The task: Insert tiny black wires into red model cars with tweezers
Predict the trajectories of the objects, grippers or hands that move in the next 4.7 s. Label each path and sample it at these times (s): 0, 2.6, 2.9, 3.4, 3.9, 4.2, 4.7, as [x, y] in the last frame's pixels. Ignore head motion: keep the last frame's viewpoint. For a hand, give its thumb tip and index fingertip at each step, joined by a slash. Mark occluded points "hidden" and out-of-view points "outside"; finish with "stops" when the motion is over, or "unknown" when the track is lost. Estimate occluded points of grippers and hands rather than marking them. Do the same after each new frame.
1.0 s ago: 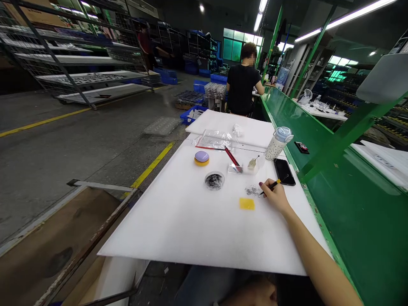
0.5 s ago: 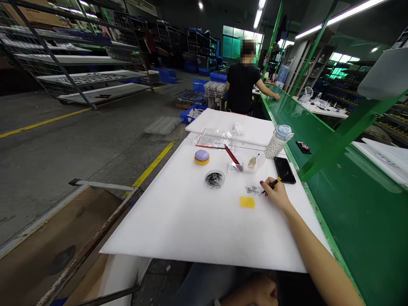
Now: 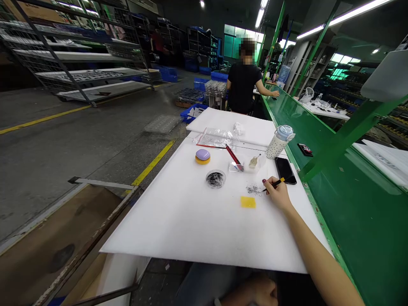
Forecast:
black tweezers with yellow band: [276, 184] [336, 200] [335, 187] [358, 208] [392, 239] outside [283, 211]
red model car on black base: [305, 150] [305, 150] [305, 150] [329, 166] [399, 212] [281, 245] [235, 236]
right hand: [262, 179]/[267, 188] [319, 186]/[318, 194] [331, 181]/[326, 183] [315, 168]/[317, 167] [376, 226]/[391, 232] [290, 274]/[304, 282] [268, 198]/[266, 195]

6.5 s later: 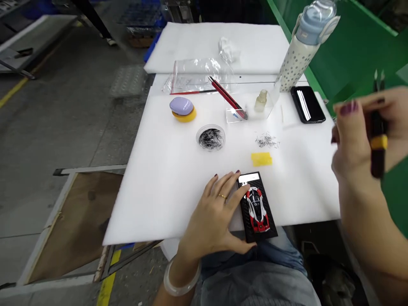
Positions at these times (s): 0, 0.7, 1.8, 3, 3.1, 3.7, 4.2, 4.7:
black tweezers with yellow band: [378, 128] [323, 103] [293, 118] [305, 122] [303, 122] [302, 122] [312, 149] [303, 158]
red model car on black base: [257, 207] [267, 204] stops
glue needle with black head: [370, 103] [263, 82] stops
left hand: [256, 247]/[248, 187] [272, 248]/[253, 180] [271, 257]/[255, 185] [272, 232]/[255, 184] [267, 218]/[255, 185] [281, 258]/[256, 185] [287, 264]/[256, 184] [286, 264]/[256, 184]
right hand: [343, 99]/[337, 119] [346, 60]/[293, 94] [266, 135]/[278, 134] [275, 131]/[288, 133] [274, 130]/[289, 133] [273, 131]/[286, 134] [282, 151]/[297, 153] [274, 161]/[286, 162]

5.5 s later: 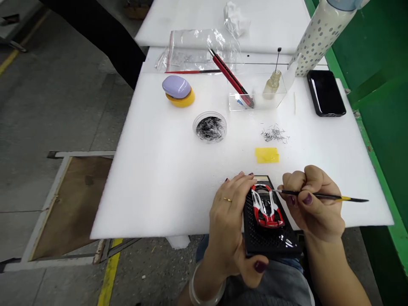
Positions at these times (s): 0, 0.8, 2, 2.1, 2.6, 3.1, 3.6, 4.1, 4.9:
black tweezers with yellow band: [321, 196] [316, 198] [315, 198] [315, 198] [315, 199] [316, 199] [316, 199] [315, 199] [382, 251]
red model car on black base: [269, 215] [269, 216] [268, 215] [268, 215] [269, 215] [269, 215] [269, 216] [268, 216] [306, 219]
left hand: [265, 255]/[256, 181] [273, 252]/[258, 183] [280, 273]/[261, 184] [279, 269]/[261, 183] [277, 275]/[260, 185] [278, 271]/[261, 184] [276, 268]/[259, 182] [269, 275]/[259, 186] [340, 254]/[295, 198]
right hand: [301, 193]/[311, 200] [294, 198]/[304, 203] [290, 199]/[303, 204] [291, 199]/[303, 204] [292, 200]/[303, 205] [292, 201]/[302, 206] [293, 199]/[304, 204] [292, 200]/[303, 205] [342, 225]/[331, 215]

